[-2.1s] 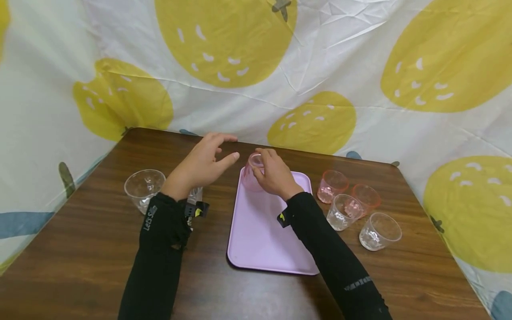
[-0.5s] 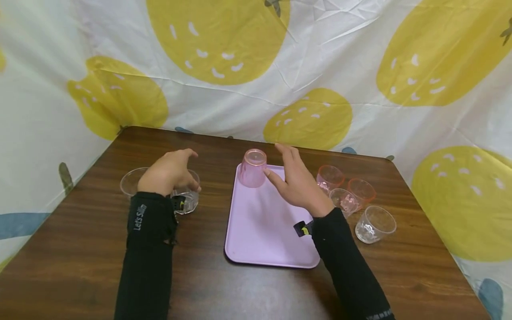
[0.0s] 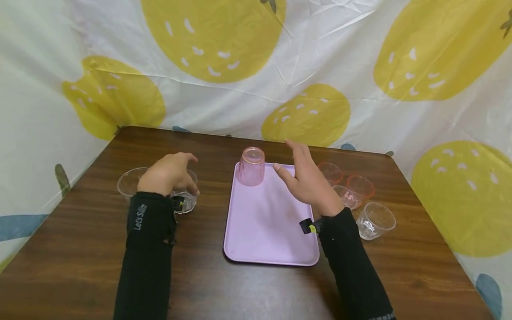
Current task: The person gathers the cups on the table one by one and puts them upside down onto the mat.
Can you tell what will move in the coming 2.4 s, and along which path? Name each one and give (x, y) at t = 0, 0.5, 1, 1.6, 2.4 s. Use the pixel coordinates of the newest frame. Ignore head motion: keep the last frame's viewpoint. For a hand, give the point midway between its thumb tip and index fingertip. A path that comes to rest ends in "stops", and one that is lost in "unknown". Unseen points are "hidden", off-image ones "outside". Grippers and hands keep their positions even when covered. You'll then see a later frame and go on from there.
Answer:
clear faceted cup: (185, 192) (185, 192) (188, 189) (206, 174) (245, 157)
left hand: (199, 175) (199, 177) (201, 174) (214, 167) (233, 150)

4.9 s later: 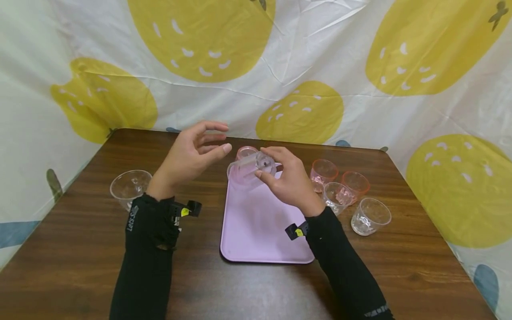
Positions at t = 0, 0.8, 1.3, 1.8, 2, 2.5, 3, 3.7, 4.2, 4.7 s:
clear faceted cup: (250, 169) (247, 182) (246, 188) stops
wide clear cup: (131, 189) (131, 189) (131, 189) (131, 189) (131, 189) (131, 189) (131, 189) (131, 189) (143, 197) (157, 198)
left hand: (227, 141) (228, 143) (227, 144) (227, 144) (227, 144) (223, 146) (192, 151) (162, 172) (158, 179) (168, 174)
right hand: (254, 161) (247, 170) (242, 175) (237, 177) stops

